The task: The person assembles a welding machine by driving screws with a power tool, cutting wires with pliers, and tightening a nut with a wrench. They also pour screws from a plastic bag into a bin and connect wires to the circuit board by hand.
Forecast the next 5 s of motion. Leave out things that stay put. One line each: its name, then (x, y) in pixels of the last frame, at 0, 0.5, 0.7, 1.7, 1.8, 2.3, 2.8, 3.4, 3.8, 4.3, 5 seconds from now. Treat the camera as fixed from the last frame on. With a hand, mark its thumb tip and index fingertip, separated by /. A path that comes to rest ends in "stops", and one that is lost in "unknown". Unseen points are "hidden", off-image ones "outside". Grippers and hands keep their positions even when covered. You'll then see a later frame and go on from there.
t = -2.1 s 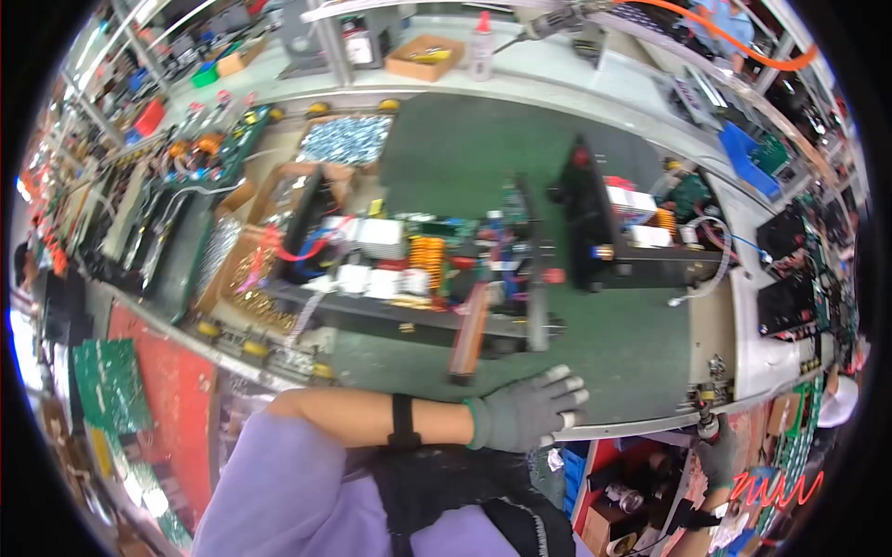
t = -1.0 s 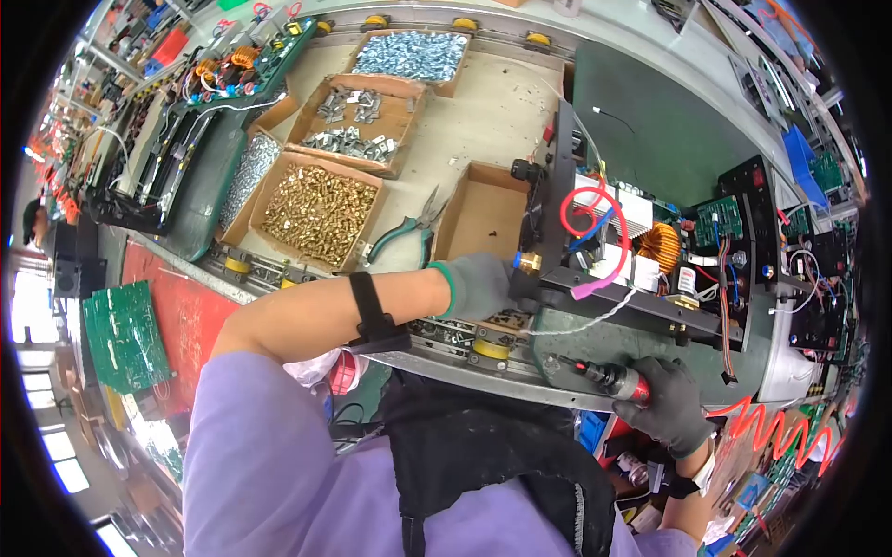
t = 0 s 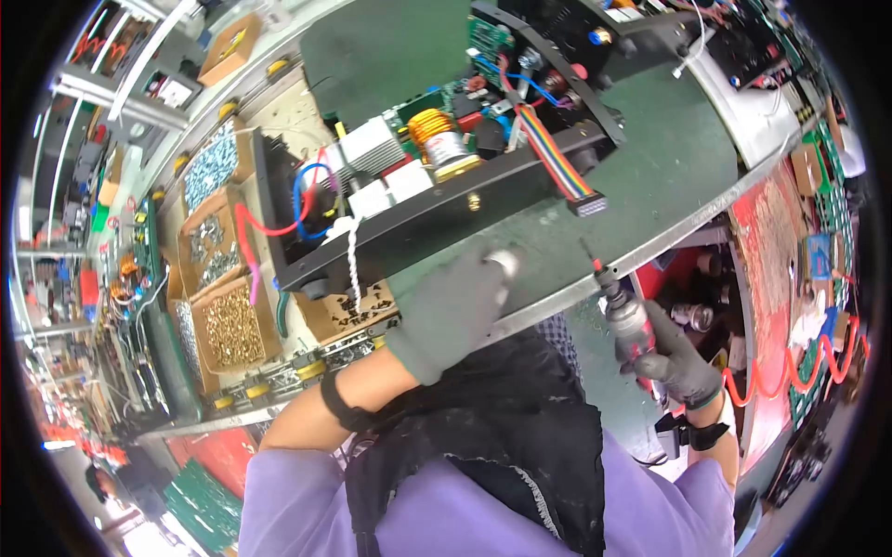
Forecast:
red and silver pneumatic screwdriver: (631, 329) (608, 351) (602, 350) (600, 362) (603, 360) (605, 353) (606, 348) (610, 344) (603, 346) (625, 308) (627, 280)
black welder chassis with rainbow ribbon cable: (429, 164) (429, 164) (429, 164) (429, 164) (429, 164) (429, 164) (429, 164) (429, 164) (429, 164) (429, 164) (455, 156)
small black screws: (505, 267) (531, 236) stops
left hand: (496, 289)/(511, 266) (487, 274)/(489, 259) (482, 278)/(485, 270) (553, 262)/(544, 264) (559, 250)/(554, 255) (550, 246)/(552, 245) (571, 265)/(576, 254) (551, 230)/(558, 234) (543, 222)/(544, 248) (605, 293)/(587, 273) (543, 71)/(579, 86)
right hand: (636, 368)/(623, 308) (609, 389)/(594, 340) (597, 392)/(590, 334) (594, 405)/(596, 340) (596, 407)/(597, 340) (599, 400)/(598, 335) (601, 391)/(596, 329) (603, 391)/(599, 328) (595, 394)/(597, 326) (622, 342)/(620, 293) (614, 311)/(633, 266)

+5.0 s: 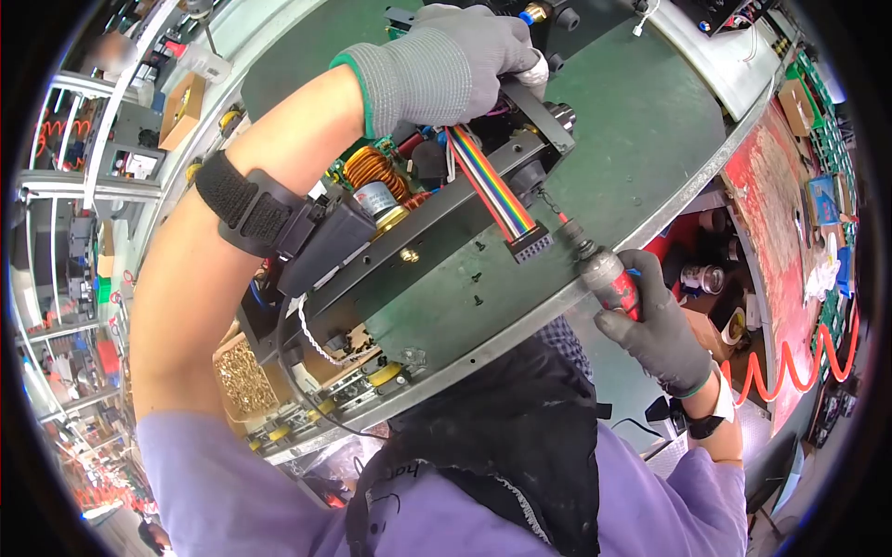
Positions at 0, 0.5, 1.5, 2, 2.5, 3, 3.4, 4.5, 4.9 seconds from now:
red and silver pneumatic screwdriver: (610, 284) (609, 281) (612, 278) (625, 340) (641, 286) (660, 260) (648, 263) (645, 266) (615, 313)
black welder chassis with rainbow ribbon cable: (397, 192) (388, 200) (388, 200) (388, 200) (388, 200) (358, 191) (358, 194) (354, 194) (238, 331)
left hand: (470, 75)/(517, 79) (464, 35)/(564, 5) (530, 283)/(527, 270) (552, 223)/(555, 233) (520, 186)/(582, 106) (511, 177)/(564, 116) (510, 179)/(562, 121) (502, 183)/(551, 112) (386, 264)/(420, 202)
right hand: (600, 321)/(617, 266) (594, 317)/(620, 259) (601, 320)/(626, 256) (612, 392)/(631, 311) (644, 334)/(638, 259) (646, 315)/(669, 227) (632, 312)/(655, 226) (624, 316)/(655, 224) (592, 373)/(627, 256)

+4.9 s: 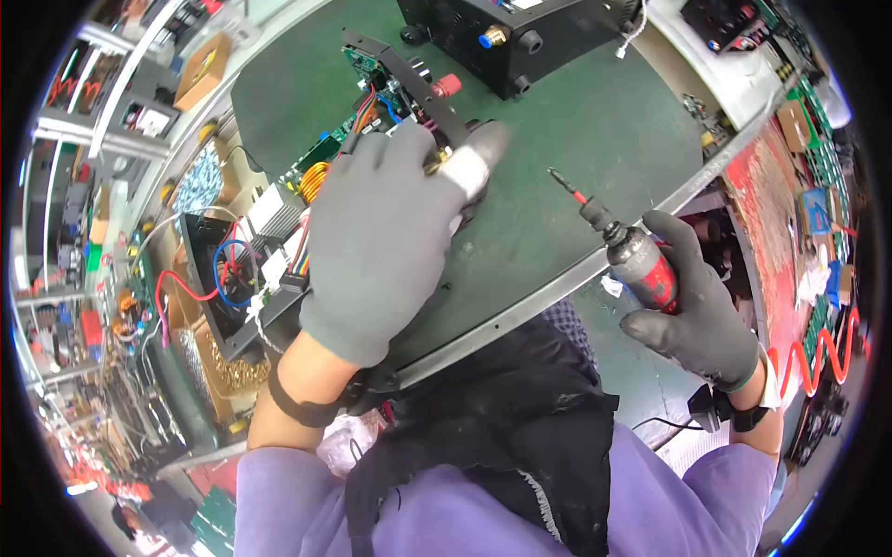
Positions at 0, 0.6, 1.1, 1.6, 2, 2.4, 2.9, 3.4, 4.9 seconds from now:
red and silver pneumatic screwdriver: (644, 270) (549, 282) (575, 273) (587, 263) (592, 255) (599, 247) (645, 141) (621, 111) (615, 105)
black welder chassis with white wire: (523, 36) (523, 36) (523, 36) (523, 36) (523, 36) (523, 36) (523, 36) (465, 38) (409, 68)
left hand: (438, 201)/(488, 139) (320, 342)/(314, 319) (439, 266)/(451, 239) (469, 136)/(482, 126) (483, 135)/(495, 121) (491, 132)/(506, 123) outside outside unknown
right hand: (624, 329)/(652, 219) (544, 341)/(544, 232) (561, 328)/(573, 224) (572, 320)/(584, 220) (579, 310)/(589, 213) (589, 297)/(598, 207) (639, 164)/(638, 124) (613, 126)/(620, 105) (607, 127)/(619, 90)

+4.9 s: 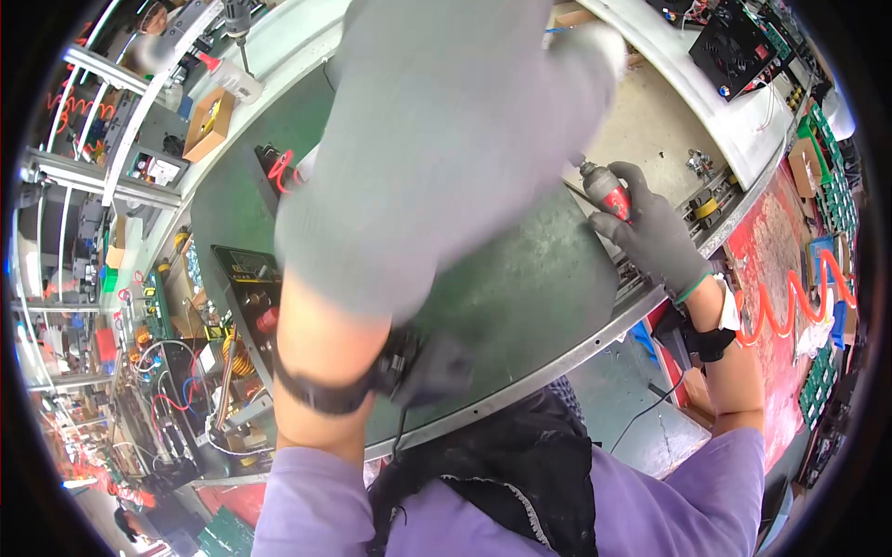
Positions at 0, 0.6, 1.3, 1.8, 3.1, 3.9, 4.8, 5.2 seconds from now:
red and silver pneumatic screwdriver: (608, 194) (615, 182) (631, 276) (587, 341) (629, 183) (637, 170) (639, 169) (645, 172)
black welder chassis with white wire: (286, 170) (286, 170) (286, 170) (286, 170) (416, 114) (392, 130) stops
left hand: (686, 42)/outside (345, 411)/(346, 396) (382, 374)/(388, 353) (463, 239)/(491, 248) (535, 108)/(553, 62) (534, 105)/(545, 66) stops
right hand: (597, 221)/(614, 175) (595, 221)/(617, 153) (597, 334)/(632, 231) (569, 398)/(599, 284) (620, 208)/(638, 144) (623, 197)/(641, 121) (626, 193)/(644, 119) (632, 214)/(660, 118)

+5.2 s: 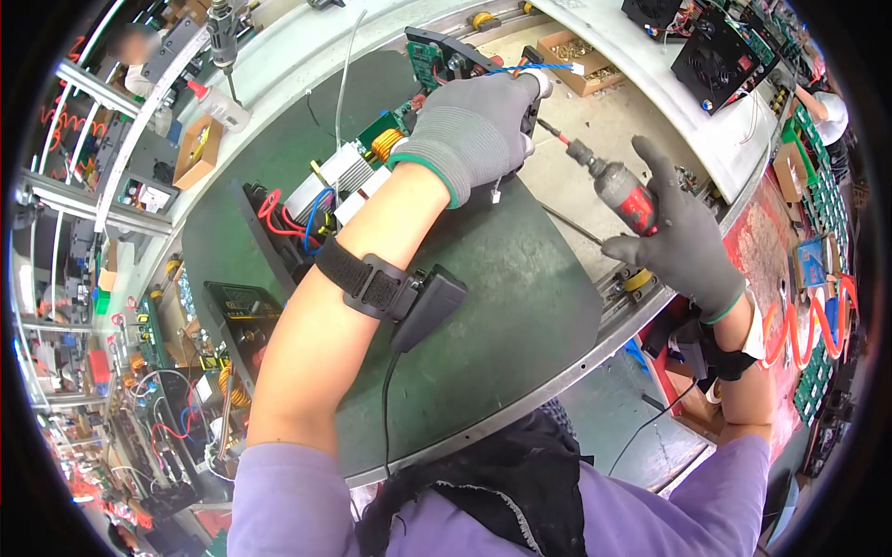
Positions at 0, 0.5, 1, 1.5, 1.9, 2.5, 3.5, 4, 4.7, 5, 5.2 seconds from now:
red and silver pneumatic screwdriver: (627, 198) (536, 348) (606, 284) (528, 330) stops
black welder chassis with rainbow ribbon cable: (230, 365) (230, 365) (230, 365) (334, 343) (317, 330) (281, 265) (217, 316) stops
black welder chassis with white wire: (376, 170) (442, 120) (506, 105) (506, 105) (506, 105) (506, 105) (451, 142) (536, 162) (396, 293) (415, 213) (417, 263)
left hand: (513, 138)/(527, 96) (584, 88)/(585, 65) (186, 251)/(198, 143) (253, 346)/(257, 293) (258, 349)/(212, 289) (301, 389)/(245, 381) (317, 331)/(305, 320) (312, 334)/(295, 327) stops
right hand: (613, 244)/(641, 147) (554, 372)/(533, 325) (601, 310)/(598, 263) (454, 167)/(469, 119) (440, 118)/(466, 90) (462, 208)/(468, 153) (508, 26)/(537, 34) (652, 89)/(648, 88) (387, 255)/(317, 178) (311, 134)/(298, 89) (367, 256)/(381, 130)

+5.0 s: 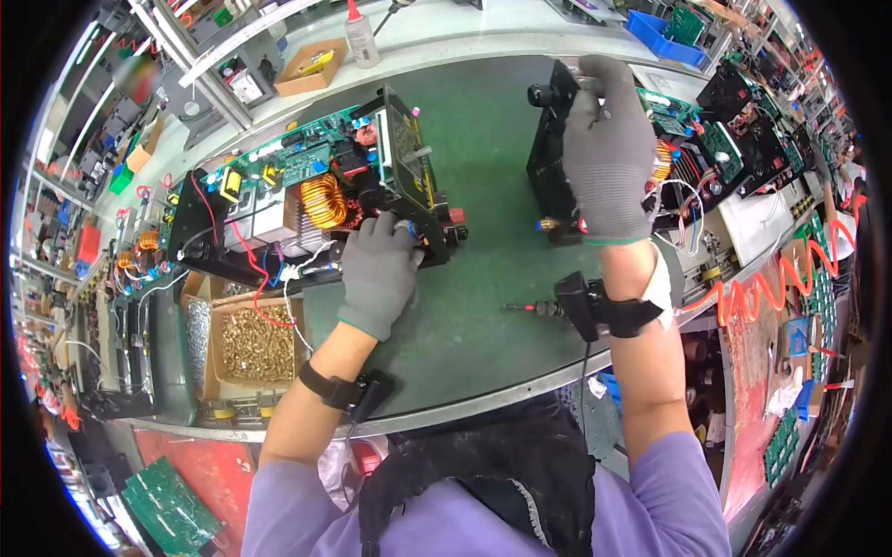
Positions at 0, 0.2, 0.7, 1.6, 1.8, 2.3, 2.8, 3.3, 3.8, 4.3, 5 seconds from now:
black welder chassis with white wire: (634, 153) (651, 169) (625, 169) (643, 158) stops
left hand: (418, 253)/(401, 245) (413, 254)/(398, 242) (406, 253)/(404, 221) (422, 255)/(405, 245) (423, 257)/(406, 246) (424, 254)/(410, 245) (425, 256)/(408, 247) (426, 253)/(410, 236) (414, 251)/(405, 224) (453, 246)/(437, 235) (291, 312)/(281, 295)
right hand: (584, 84)/(594, 58) (625, 156)/(662, 106) (673, 217)/(670, 212) (671, 214)/(671, 209) (671, 221)/(669, 213) (673, 213)/(672, 206) (675, 210)/(673, 204) (675, 217)/(673, 213) (676, 214)/(676, 203) (690, 205)/(686, 195) (693, 196)/(688, 190)

